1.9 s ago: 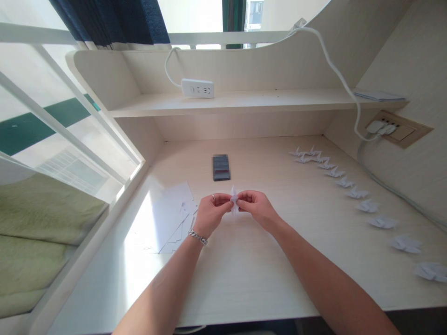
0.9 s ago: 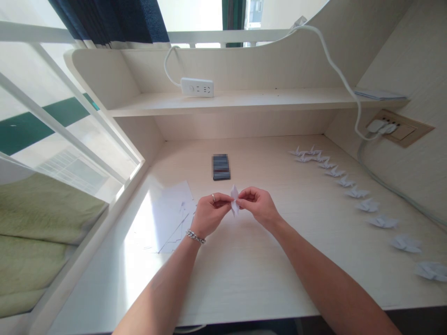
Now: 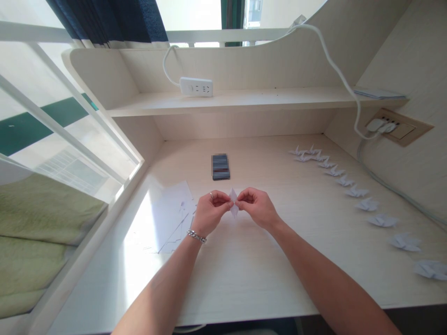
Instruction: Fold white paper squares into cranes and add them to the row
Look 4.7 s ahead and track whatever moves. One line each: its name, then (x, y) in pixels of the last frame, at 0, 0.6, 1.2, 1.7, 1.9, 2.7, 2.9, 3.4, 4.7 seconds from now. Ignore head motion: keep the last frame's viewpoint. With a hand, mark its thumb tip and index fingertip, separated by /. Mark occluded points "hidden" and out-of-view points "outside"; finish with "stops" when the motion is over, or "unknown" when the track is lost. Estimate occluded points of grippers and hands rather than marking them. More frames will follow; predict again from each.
white paper crane: (234, 202) (234, 203) (234, 204) (234, 203) (234, 202) (237, 197) (230, 193) (234, 200) (233, 204)
left hand: (235, 204)/(229, 201) (235, 206)/(228, 203) (236, 208)/(227, 204) (237, 206)/(227, 201) (236, 205)/(226, 199) (233, 198)/(228, 195) (234, 200)/(226, 193) (235, 203)/(231, 202) (233, 202)/(232, 201)
right hand: (235, 203)/(238, 201) (236, 203)/(237, 201) (238, 203)/(237, 203) (236, 203)/(239, 200) (235, 202)/(237, 196) (232, 199)/(232, 196) (234, 195)/(231, 195) (234, 200)/(234, 199) (236, 201)/(234, 198)

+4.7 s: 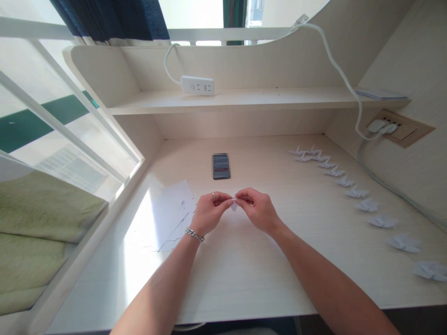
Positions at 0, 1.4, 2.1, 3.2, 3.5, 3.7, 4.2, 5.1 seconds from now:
white paper crane: (234, 203) (232, 201) (232, 195) (230, 192) (231, 192) (232, 193) stops

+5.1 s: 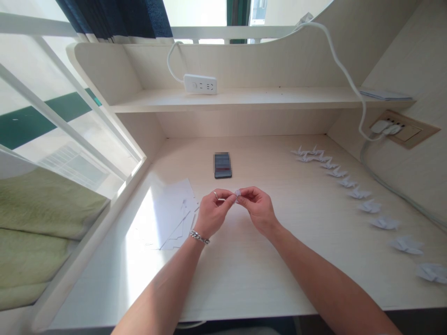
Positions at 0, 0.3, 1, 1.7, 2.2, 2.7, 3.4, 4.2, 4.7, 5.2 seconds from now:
white paper crane: (237, 194) (238, 195) (237, 197) (235, 200) (236, 199) (236, 197) (234, 201) stops

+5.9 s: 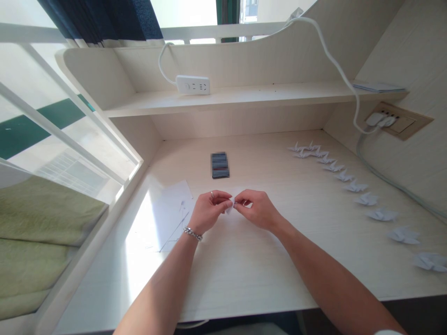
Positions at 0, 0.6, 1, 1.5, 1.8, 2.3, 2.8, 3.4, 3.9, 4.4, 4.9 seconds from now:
left hand: (234, 202)/(231, 198) (235, 203)/(233, 198) (234, 204)/(233, 199) (232, 198)/(227, 193) (231, 196)/(226, 190) (233, 196)/(225, 192) (233, 195)/(226, 190) (233, 197)/(225, 188) (235, 200)/(229, 194) (235, 198)/(230, 201) (233, 194)/(232, 201)
right hand: (236, 205)/(233, 207) (237, 203)/(234, 206) (237, 204)/(235, 207) (237, 199)/(232, 202) (236, 197)/(231, 197) (234, 197)/(233, 201) (235, 195)/(235, 201) stops

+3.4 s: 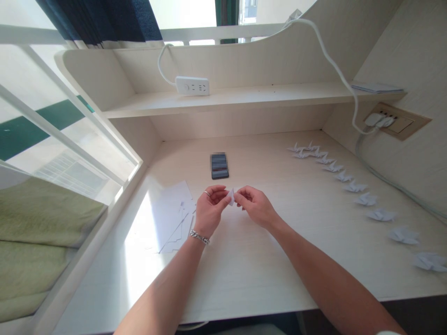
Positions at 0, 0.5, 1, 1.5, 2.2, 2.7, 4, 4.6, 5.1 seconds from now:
left hand: (232, 197)/(224, 189) (234, 201)/(228, 195) (234, 199)/(229, 202) (233, 195)/(232, 201) (227, 194)/(223, 193) (232, 200)/(230, 201) (231, 195)/(231, 205) stops

